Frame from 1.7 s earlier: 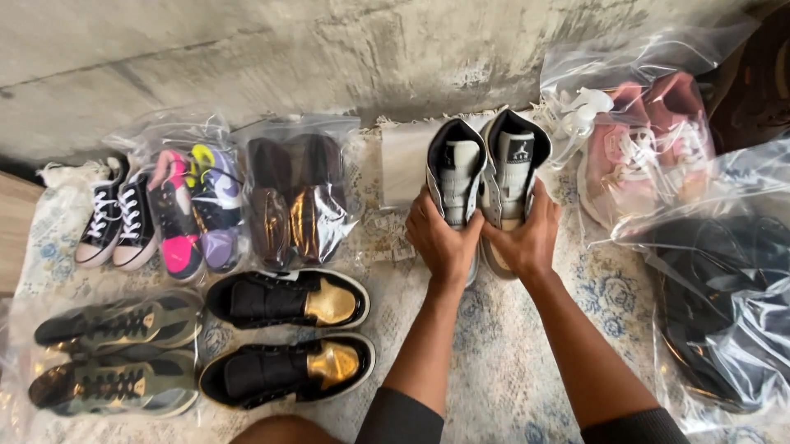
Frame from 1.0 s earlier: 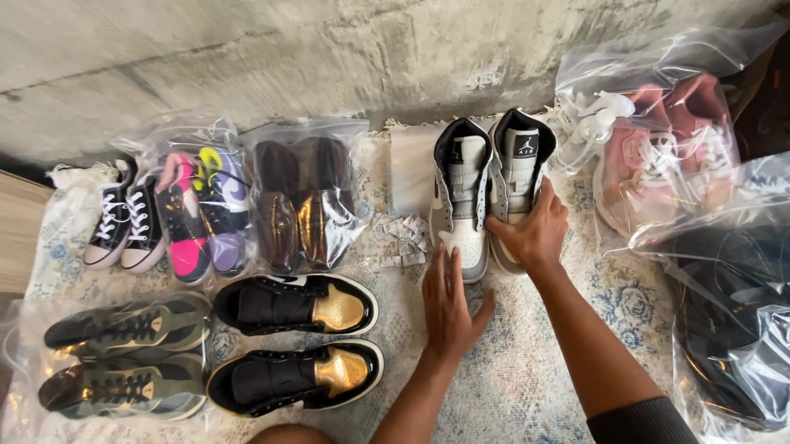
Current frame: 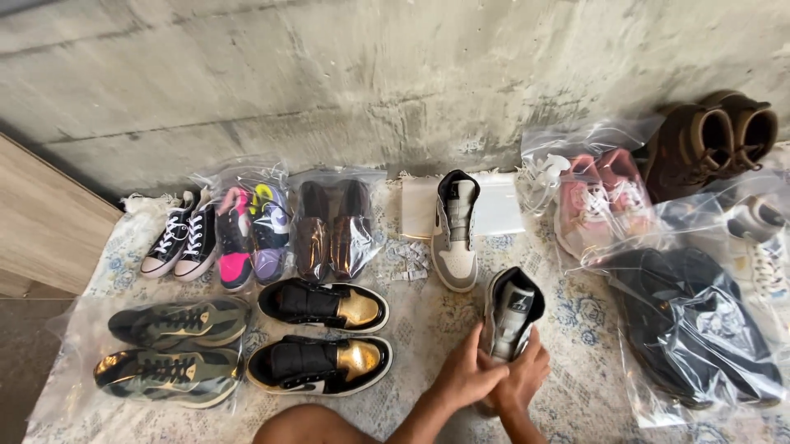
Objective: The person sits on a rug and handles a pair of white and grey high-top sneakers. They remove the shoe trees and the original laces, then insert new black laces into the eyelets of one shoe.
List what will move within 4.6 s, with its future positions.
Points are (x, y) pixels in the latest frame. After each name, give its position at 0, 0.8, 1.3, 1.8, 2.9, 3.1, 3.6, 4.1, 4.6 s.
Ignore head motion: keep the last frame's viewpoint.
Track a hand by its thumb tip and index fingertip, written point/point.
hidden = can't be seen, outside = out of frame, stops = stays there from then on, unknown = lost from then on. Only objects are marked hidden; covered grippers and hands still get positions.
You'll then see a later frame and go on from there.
white and grey high-top sneaker: (509, 328) (496, 347) (499, 346) (502, 348) (504, 353) (504, 352) (504, 354) stops
left hand: (504, 374)/(479, 321) (498, 389)/(475, 341) (472, 369)/(500, 353) (488, 361)/(476, 366) (483, 424)/(476, 393) (499, 386)/(487, 389) (481, 436)/(478, 414) (479, 440)/(464, 423) (478, 373)/(485, 367)
right hand: (480, 357)/(535, 327) (496, 315)/(498, 306) (501, 385)/(489, 376) (517, 367)/(527, 376) (511, 395)/(512, 405) (508, 384)/(505, 402) outside/(508, 434) (501, 442)/outside (517, 383)/(510, 367)

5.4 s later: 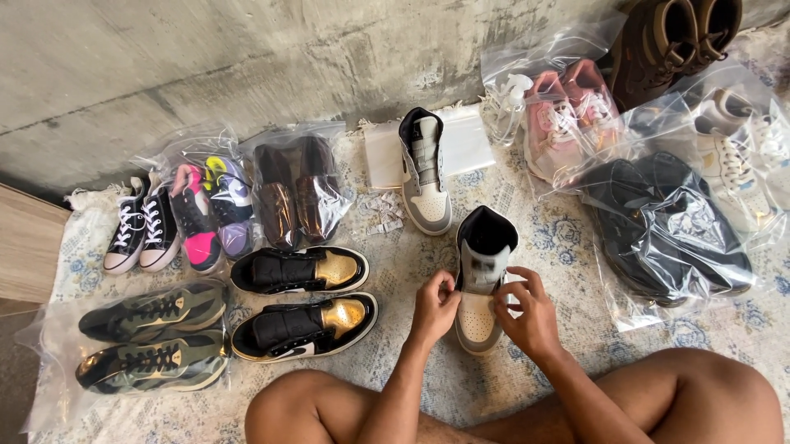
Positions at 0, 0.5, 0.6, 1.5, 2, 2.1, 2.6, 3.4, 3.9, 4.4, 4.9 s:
white and grey high-top sneaker: (481, 281) (482, 280) (482, 280) (483, 282) (481, 282) (482, 284) (480, 273) (480, 276) (477, 278) (480, 274) (503, 268)
left hand: (453, 297)/(451, 291) (459, 294)/(470, 279) (459, 294)/(470, 275) (466, 297)/(473, 281) (504, 321)/(459, 273) (504, 321)/(459, 272) (502, 321)/(459, 269) (478, 288)/(454, 246) (452, 281)/(442, 250) (462, 282)/(457, 261) (500, 303)/(494, 265)
right hand: (502, 300)/(505, 299) (501, 305)/(493, 284) (503, 304)/(494, 280) (499, 272)/(492, 254) (478, 228)/(487, 232) (474, 231)/(486, 233) (483, 241)/(491, 242) (506, 284)/(516, 249) (482, 304)/(505, 259) (472, 315)/(500, 271) (504, 289)/(528, 272)

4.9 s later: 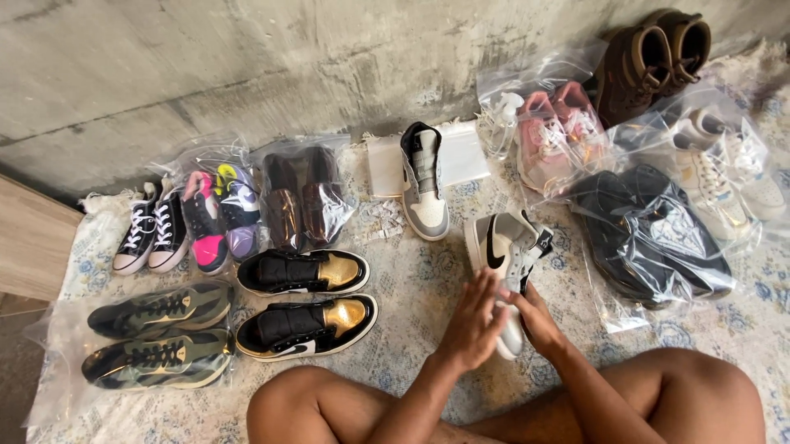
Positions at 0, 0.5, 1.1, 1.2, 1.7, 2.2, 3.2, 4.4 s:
white and grey high-top sneaker: (504, 274) (486, 287) (482, 310) (478, 317) (457, 290) (451, 272) (453, 284) (517, 284)
left hand: (502, 306)/(495, 271) (496, 305)/(480, 258) (458, 281)/(449, 241) (440, 267)/(435, 242) (408, 263)/(430, 242) (461, 285)/(446, 253) (457, 287)/(435, 259) (542, 344)/(527, 291)
right hand: (504, 295)/(527, 280) (490, 318)/(501, 277) (492, 348)/(480, 294) (495, 363)/(479, 301) (487, 344)/(486, 275) (454, 349)/(467, 292) (463, 337)/(461, 280) (511, 337)/(487, 291)

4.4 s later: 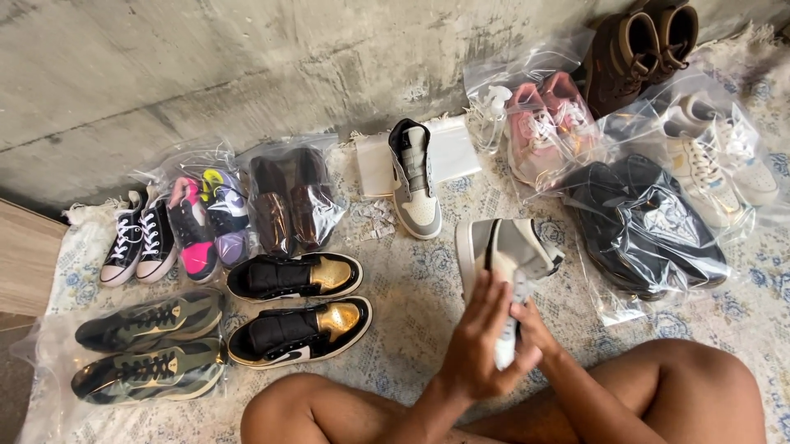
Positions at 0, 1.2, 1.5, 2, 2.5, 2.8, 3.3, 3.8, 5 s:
white and grey high-top sneaker: (505, 279) (513, 276) (532, 270) (520, 276) (487, 302) (455, 303) (424, 278) (442, 293) (466, 306)
left hand: (530, 340)/(515, 286) (550, 380)/(562, 336) (557, 372)/(565, 362) (550, 382)/(544, 348) (450, 263)/(467, 270) (413, 274)/(429, 259) (382, 276)/(406, 267) (404, 273)/(425, 259) (432, 302)/(456, 264)
right hand: (501, 331)/(476, 286) (535, 300)/(520, 278) (556, 267)/(505, 262) (525, 279)/(511, 285) (475, 289)/(487, 289) (452, 325)/(479, 263) (449, 403)/(427, 362) (457, 333)/(502, 254) (465, 350)/(483, 274)

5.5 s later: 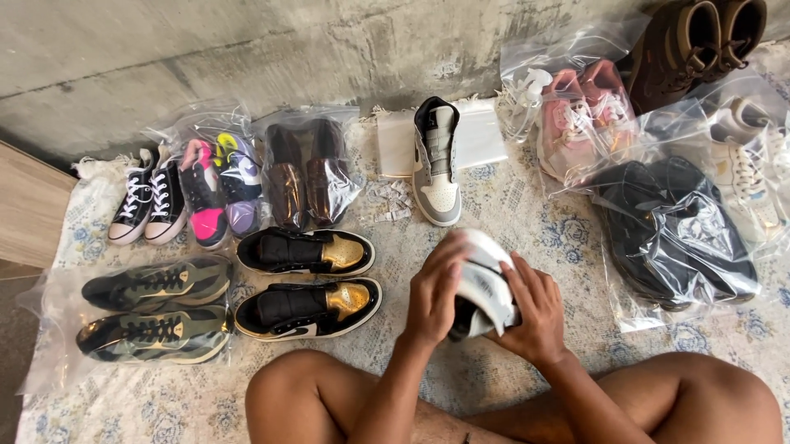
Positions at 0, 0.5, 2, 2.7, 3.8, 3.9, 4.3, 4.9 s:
white and grey high-top sneaker: (479, 286) (493, 292) (492, 299) (493, 300) (496, 297) (497, 298) (484, 296) (485, 296)
left hand: (457, 270)/(476, 258) (495, 274)/(473, 231) (480, 301)/(475, 294) (470, 313)/(475, 310) (473, 350)/(480, 343) (474, 350)/(480, 341) (482, 333)/(487, 324) (479, 279)/(473, 247)
right hand: (472, 319)/(507, 261) (476, 302)/(496, 280) (514, 300)/(514, 297) (525, 297)/(522, 302) (496, 299)/(497, 291) (498, 298)/(497, 291) (507, 272)/(501, 272) (672, 239)/(667, 217)

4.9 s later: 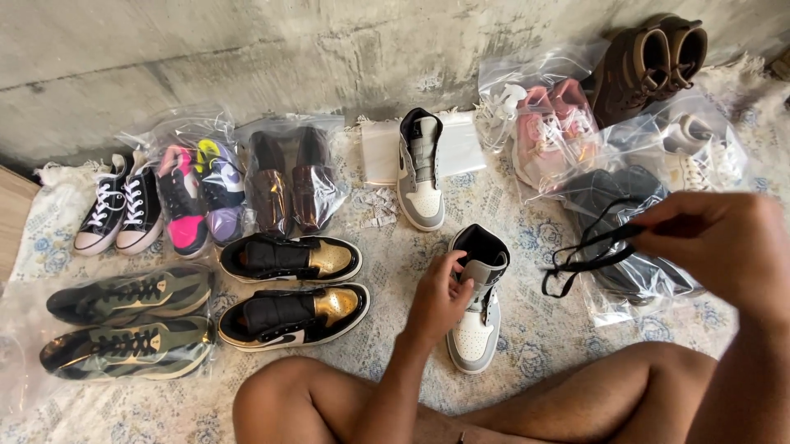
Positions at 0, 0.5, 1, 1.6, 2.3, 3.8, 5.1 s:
white and grey high-top sneaker: (475, 298) (482, 294) (484, 299) (479, 293) (452, 283) (477, 306) (468, 276)
black shoelace: (590, 250) (537, 305) (595, 307) stops
left hand: (470, 283)/(462, 252) (488, 287)/(475, 258) (499, 274)/(485, 234) (502, 300)/(471, 263) (451, 268)/(441, 254) (506, 342)/(513, 282) (466, 264)/(381, 231)
right hand: (645, 239)/(640, 219) (520, 308)/(535, 281) (494, 297)/(515, 255) (488, 319)/(500, 257) (482, 335)/(461, 284) (525, 314)/(512, 256) (528, 284)/(512, 275)

